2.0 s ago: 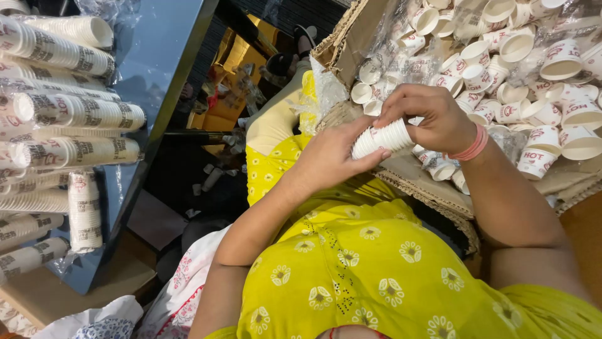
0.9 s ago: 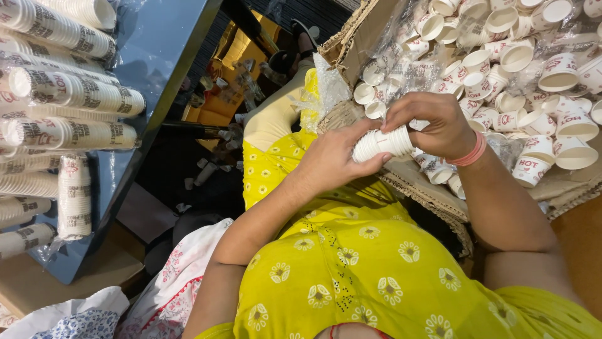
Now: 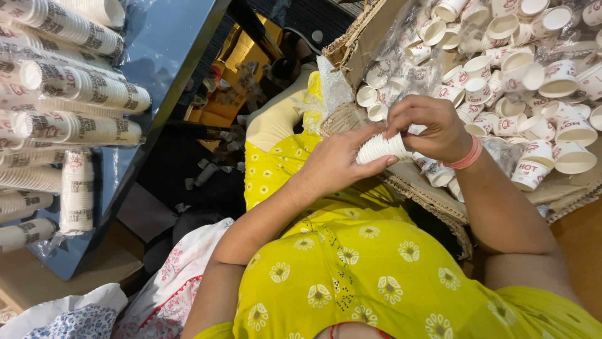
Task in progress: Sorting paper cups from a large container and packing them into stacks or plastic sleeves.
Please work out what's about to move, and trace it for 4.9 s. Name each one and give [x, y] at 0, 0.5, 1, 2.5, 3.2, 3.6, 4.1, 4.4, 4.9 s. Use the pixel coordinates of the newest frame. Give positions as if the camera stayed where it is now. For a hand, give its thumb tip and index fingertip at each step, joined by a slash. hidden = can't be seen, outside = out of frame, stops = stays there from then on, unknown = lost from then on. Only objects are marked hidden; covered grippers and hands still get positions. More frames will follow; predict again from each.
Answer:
tall stack of white paper cups: [382, 148] [377, 151] [329, 141] [68, 47] stops
clear printed plastic sleeve: hidden hidden hidden outside [153, 149] [191, 181] [223, 189] [213, 168] [169, 106]
left hand: [394, 163]/[389, 128] [389, 163]/[383, 130] [312, 103]/[334, 101] [181, 196]/[188, 183] [116, 182]/[94, 183] [136, 178]/[134, 156] [180, 176]/[184, 147] [156, 143]/[164, 136] [93, 75]/[86, 72]
right hand: [401, 134]/[389, 132] [394, 135]/[388, 130] [361, 156]/[357, 114] outside [256, 189]/[225, 166] [188, 139]/[155, 99] [191, 161]/[175, 138] [184, 127]/[183, 128] [87, 33]/[96, 40]

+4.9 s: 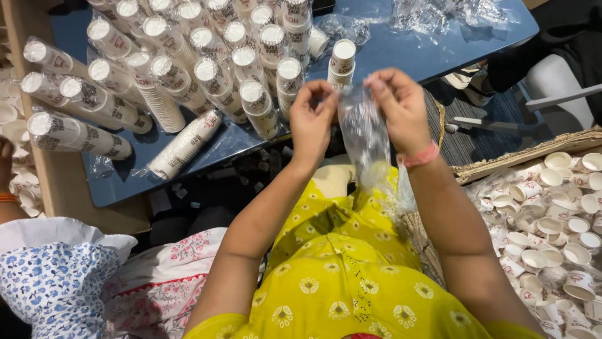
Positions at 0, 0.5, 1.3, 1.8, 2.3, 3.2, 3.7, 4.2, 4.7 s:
tall stack of white paper cups: [341, 62] [341, 62] [357, 81] [362, 127] [366, 210] [344, 186] [317, 224] [320, 218] [341, 152]
clear printed plastic sleeve: [369, 146] [365, 53] [359, 81] [358, 128] [356, 208] [342, 188] [320, 223] [322, 217] [342, 152]
left hand: [335, 94]/[330, 89] [317, 64]/[321, 67] [332, 96]/[330, 92] [343, 98]/[338, 94] [362, 146]/[359, 145] [354, 198]/[337, 156] [345, 202]/[337, 193] [341, 192]/[344, 166] [295, 155]/[309, 146]
right hand: [376, 83]/[368, 85] [346, 56]/[345, 56] [366, 96]/[365, 90] [367, 95]/[365, 96] [386, 147]/[383, 144] [408, 185]/[422, 171] [342, 196]/[339, 179] [358, 172]/[354, 159] [326, 159]/[333, 131]

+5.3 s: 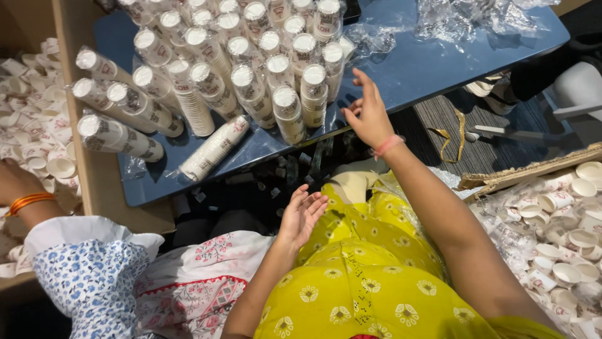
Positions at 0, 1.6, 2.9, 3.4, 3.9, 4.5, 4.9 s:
cardboard box of loose paper cups: [538, 245] outside [583, 240] [573, 221] [549, 214] [564, 219] [562, 221]
left hand: [305, 194]/[307, 186] [510, 194]/[510, 155] [424, 201]/[417, 188] [417, 203]/[414, 192] [411, 196]/[406, 185] [413, 197]/[408, 186] [411, 197]/[409, 190]

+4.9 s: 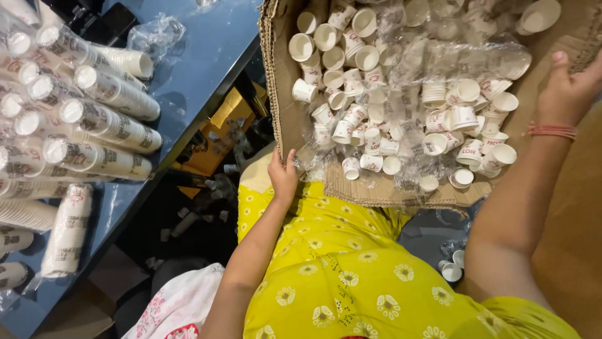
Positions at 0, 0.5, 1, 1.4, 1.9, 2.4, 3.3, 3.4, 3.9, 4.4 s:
cardboard box of loose paper cups: [409, 89] [412, 87] [404, 83] [405, 84] [402, 86] [403, 82] [415, 81] [413, 85] [413, 93] [418, 99]
left hand: [292, 153]/[288, 147] [290, 149]/[283, 141] [289, 147]/[282, 138] [288, 145]/[281, 137] [290, 144]/[282, 132] [289, 146]/[280, 131] [300, 151]/[275, 125] [303, 151]/[277, 125] [337, 182]/[350, 163] [350, 178]/[357, 157]
right hand: [557, 60]/[591, 39] [551, 64]/outside [510, 98]/[548, 58] [506, 104]/[547, 67] [503, 104]/[541, 65] [505, 100]/[541, 60] [520, 102]/[558, 67] [514, 101]/[551, 66] [374, 144]/[359, 121] [382, 125]/[378, 114]

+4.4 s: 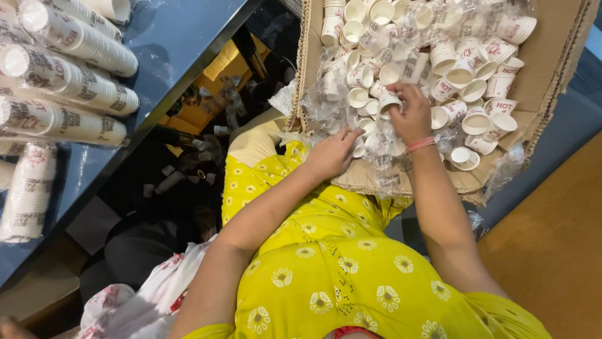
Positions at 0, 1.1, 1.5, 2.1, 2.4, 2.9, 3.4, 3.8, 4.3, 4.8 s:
cardboard box of loose paper cups: [433, 77] [451, 130] [462, 130] [464, 134] [461, 125] [448, 136] stops
short stack of white paper cups: [389, 102] [413, 99] [369, 134] [389, 131] [392, 137] [393, 135] [375, 135] [375, 133] [370, 137] [353, 118]
left hand: [350, 154]/[360, 133] [383, 227]/[386, 197] [363, 155]/[364, 123] [402, 217]/[404, 201] [412, 211]/[410, 197] [396, 150]/[400, 119] [378, 147]/[377, 121] [380, 147]/[378, 119] [382, 148]/[376, 126] [366, 126]/[356, 110]
right hand: [392, 102]/[390, 88] [428, 95]/[411, 90] [377, 138]/[364, 123] [387, 139]/[376, 134] [397, 136]/[387, 131] [398, 136]/[401, 128] [380, 142]/[386, 129] [398, 132]/[405, 117] [410, 129]/[416, 116] [369, 154]/[367, 136]

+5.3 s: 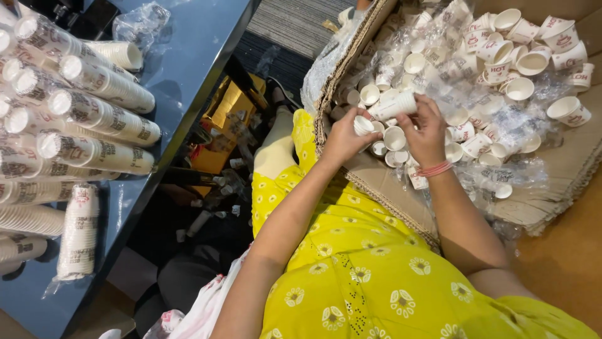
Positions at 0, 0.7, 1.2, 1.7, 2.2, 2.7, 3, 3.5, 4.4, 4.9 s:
few nested white paper cups: [394, 105] [388, 121] [385, 121] [389, 119] [385, 121] [383, 121] [382, 121] [381, 122] [370, 124] [372, 126]
left hand: [380, 135]/[366, 116] [385, 143]/[376, 114] [383, 139]/[377, 116] [384, 139]/[376, 115] [383, 139]/[377, 116] [382, 138]/[374, 115] [381, 135]/[374, 115] [383, 137]/[378, 111] [378, 130]/[371, 114] [381, 133]/[373, 113]
right hand: [400, 115]/[409, 106] [391, 134]/[390, 128] [390, 133]/[389, 126] [396, 129]/[393, 123] [397, 129]/[393, 124] [390, 131]/[392, 122] [387, 132]/[391, 126] [391, 130]/[391, 124] [382, 162]/[365, 153] [396, 114]/[403, 111]

